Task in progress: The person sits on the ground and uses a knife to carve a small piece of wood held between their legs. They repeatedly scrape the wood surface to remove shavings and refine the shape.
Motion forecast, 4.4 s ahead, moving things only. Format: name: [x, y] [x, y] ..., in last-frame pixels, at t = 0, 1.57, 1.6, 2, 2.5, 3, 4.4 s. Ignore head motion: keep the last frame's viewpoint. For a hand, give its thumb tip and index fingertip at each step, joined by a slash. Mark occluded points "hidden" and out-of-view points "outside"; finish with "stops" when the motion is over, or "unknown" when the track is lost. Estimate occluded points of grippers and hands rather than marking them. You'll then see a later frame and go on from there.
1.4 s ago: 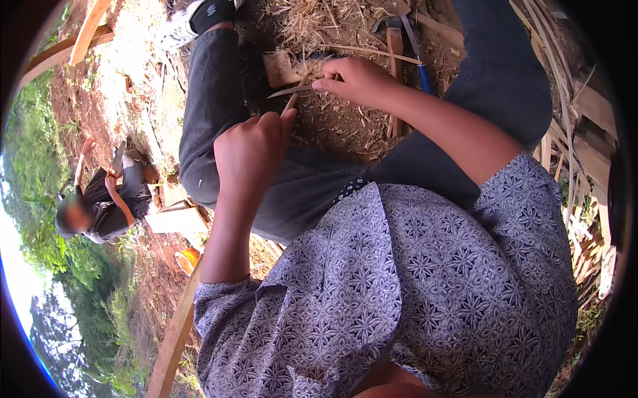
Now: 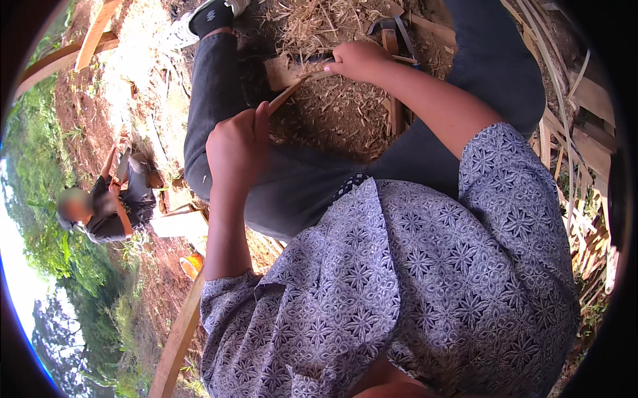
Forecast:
small wooden stick: [280, 99] [317, 128] [310, 120] [302, 82] [309, 89] [310, 110] [312, 104]
carving knife: [322, 67] [394, 67] [398, 64] [381, 61] [344, 71] [320, 109] [309, 110]
left hand: [267, 108]/[256, 134] [283, 130]/[272, 110] [280, 122]/[270, 104] [279, 78]/[272, 68] [291, 93]/[285, 87] [284, 124]/[287, 127] [293, 120]/[293, 121]
right hand: [327, 69]/[347, 66] [380, 91]/[370, 60] [386, 82]/[380, 52] [386, 85]/[380, 56] [361, 99]/[353, 70] [337, 120]/[335, 113] [330, 120]/[338, 115]

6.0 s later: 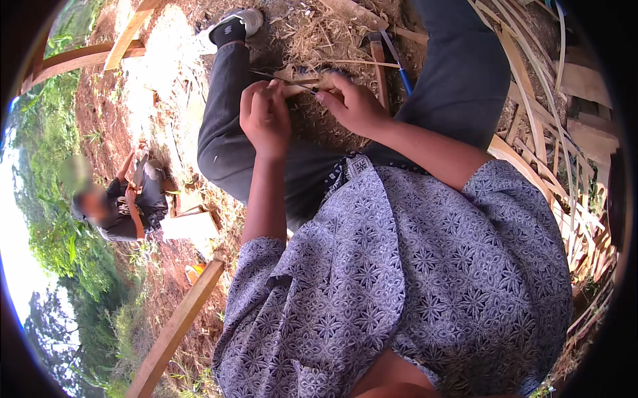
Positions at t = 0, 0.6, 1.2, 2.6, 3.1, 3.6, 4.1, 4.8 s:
carving knife: [307, 88] [338, 86] [304, 88] [320, 90] [302, 95] [323, 88] [312, 88] [310, 90]
left hand: [279, 87]/[275, 86] [279, 83]/[272, 82] [276, 87]/[269, 88] [279, 95]/[276, 99] [280, 97]/[276, 104] [283, 87]/[279, 93] [284, 90]/[278, 98] [273, 95]/[269, 103]
right hand: [323, 96]/[333, 95] [341, 92]/[348, 89] [321, 98]/[324, 90] [328, 100]/[333, 92] [315, 107]/[319, 97] [332, 97]/[336, 94] [322, 101]/[325, 90] [319, 101]/[323, 93]

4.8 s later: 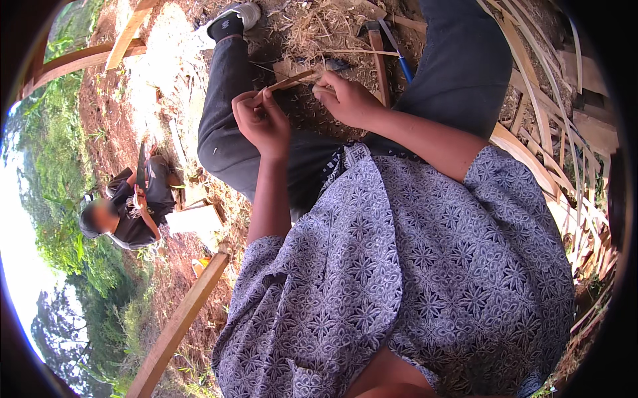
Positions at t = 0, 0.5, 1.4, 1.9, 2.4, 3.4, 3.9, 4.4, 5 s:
small wooden stick: [285, 83] [291, 82] [285, 81] [285, 83] [300, 98] [303, 94] [312, 92] [322, 100] [314, 95]
carving knife: [307, 82] [331, 80] [319, 81] [301, 85] [329, 81] [328, 69] [342, 64] [339, 74] [338, 61]
left hand: [269, 89]/[265, 97] [279, 85]/[273, 95] [275, 82]/[272, 93] [275, 88]/[271, 96] [297, 113]/[288, 115] [308, 106]/[304, 124] [323, 114]/[315, 126] [328, 126]/[321, 134] [324, 119]/[312, 129]
right hand: [316, 93]/[321, 84] [328, 88]/[334, 78] [326, 92]/[329, 84] [316, 97]/[318, 90] [332, 82]/[338, 81] [331, 69]/[347, 68] [345, 65]/[363, 64] [344, 74]/[364, 69] [341, 63]/[362, 62]

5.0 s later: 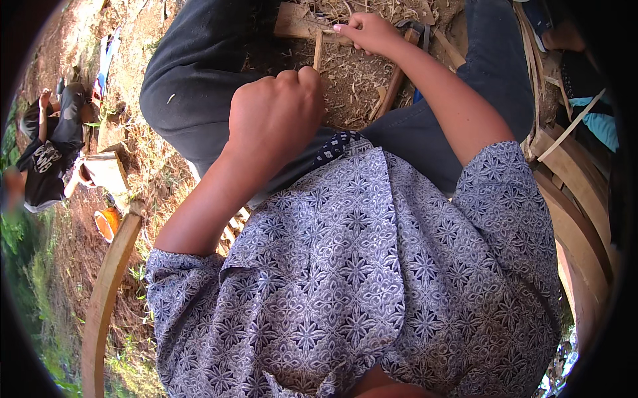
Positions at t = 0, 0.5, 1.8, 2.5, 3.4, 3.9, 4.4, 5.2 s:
small wooden stick: [317, 58] [318, 58] [314, 57] [323, 64] [331, 57] [328, 54] [330, 58] [322, 49]
carving knife: [330, 27] [326, 34] [327, 38] [323, 53] [331, 43] [333, 34] [335, 55] [329, 29]
left hand: [315, 89]/[298, 96] [318, 88]/[301, 96] [313, 80]/[293, 90] [319, 96]/[306, 103] [326, 88]/[317, 92] [326, 87]/[315, 92] [324, 90]/[318, 93] [315, 73]/[296, 81]
right hand: [334, 31]/[354, 38] [332, 37]/[354, 43] [333, 41]/[353, 47] [332, 56]/[354, 58] [336, 46]/[357, 51] [337, 40]/[358, 47] [344, 61]/[363, 66] [335, 33]/[350, 43]

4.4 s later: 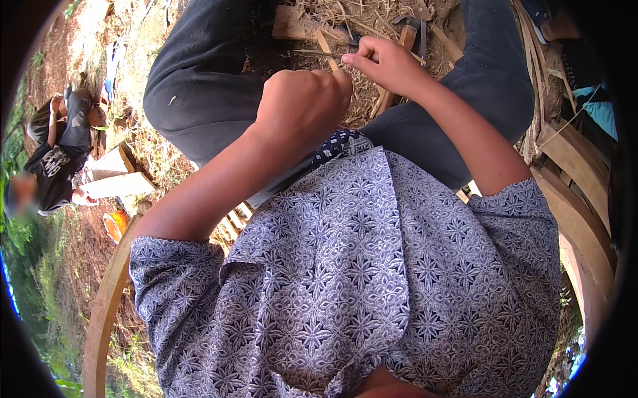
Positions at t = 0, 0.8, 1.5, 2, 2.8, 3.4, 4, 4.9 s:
small wooden stick: [330, 58] [321, 49] [309, 47] [313, 45] [317, 42] [297, 42] [300, 40] [322, 39]
carving knife: [336, 56] [330, 30] [311, 49] [345, 41] [317, 34] [297, 40] [329, 38] [314, 36]
left hand: [325, 90]/[319, 93] [316, 73]/[297, 82] [302, 65]/[283, 79] [301, 56]/[280, 75] [308, 49]/[286, 67] [282, 52]/[265, 69] [280, 45]/[265, 64] [312, 48]/[294, 63]
right hand: [345, 61]/[365, 65] [335, 33]/[351, 43] [320, 51]/[344, 56] [348, 46]/[364, 56] [324, 33]/[336, 37] [303, 42]/[322, 47] [324, 36]/[338, 39] [320, 39]/[332, 46]

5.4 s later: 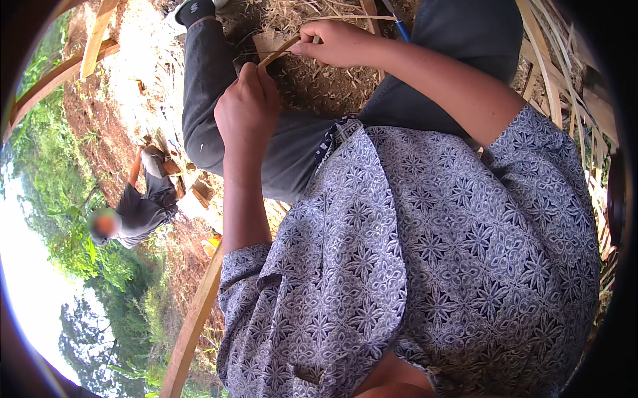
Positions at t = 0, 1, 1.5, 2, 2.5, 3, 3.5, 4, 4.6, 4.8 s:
small wooden stick: [273, 56] [284, 61] [287, 54] [289, 64] [297, 58] [296, 56] [298, 56] [289, 61] [292, 57] [290, 50]
carving knife: [286, 51] [297, 48] [319, 37] [300, 47] [309, 33] [315, 53] [316, 37] [306, 47] [309, 39] [321, 31]
left hand: [264, 68]/[259, 87] [279, 75]/[270, 92] [287, 68]/[275, 84] [290, 86]/[280, 97] [305, 83]/[295, 91] [302, 84]/[296, 90] [307, 81]/[300, 89] [302, 82]/[289, 94] [304, 81]/[297, 91] [306, 77]/[294, 88]
right hand: [294, 49]/[312, 50] [300, 49]/[321, 47] [323, 36]/[335, 36] [301, 45]/[328, 43] [312, 32]/[333, 30] [321, 52]/[349, 44] [321, 37]/[345, 34] [311, 45]/[341, 42] [314, 37]/[340, 32] [323, 32]/[346, 29]

